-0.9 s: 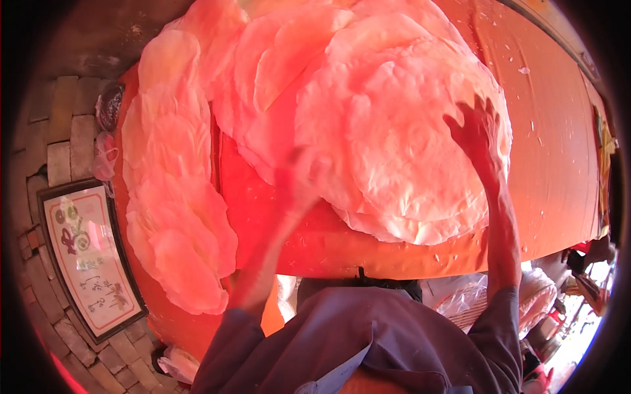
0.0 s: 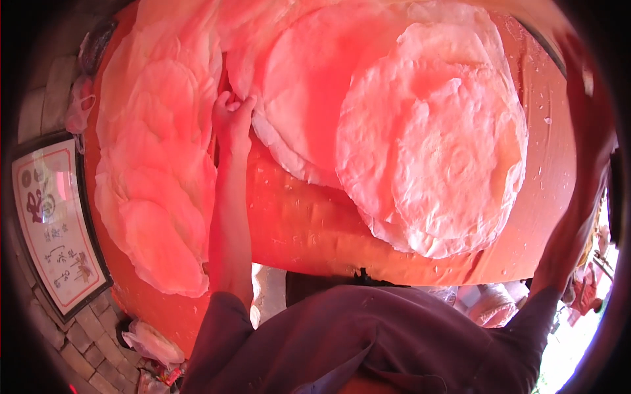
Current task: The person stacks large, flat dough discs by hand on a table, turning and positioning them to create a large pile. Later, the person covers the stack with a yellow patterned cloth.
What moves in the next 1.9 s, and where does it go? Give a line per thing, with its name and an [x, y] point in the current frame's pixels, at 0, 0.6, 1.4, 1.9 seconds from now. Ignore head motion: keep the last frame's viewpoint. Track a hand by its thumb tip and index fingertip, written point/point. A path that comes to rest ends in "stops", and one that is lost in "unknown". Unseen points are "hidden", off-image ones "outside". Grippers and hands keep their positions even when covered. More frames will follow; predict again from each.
large round dough disc: [537, 18] [496, 154] [484, 219] [484, 219]
smooth pale dough disc: [315, 97] [321, 75] [295, 93] [205, 212]
left hand: [252, 97]/[235, 90] [274, 89]/[269, 81] [252, 88]/[249, 68] [68, 211]/[66, 162]
right hand: [556, 53]/[556, 43] [460, 218]/[457, 210] [356, 191]/[317, 192] [346, 214]/[323, 186]

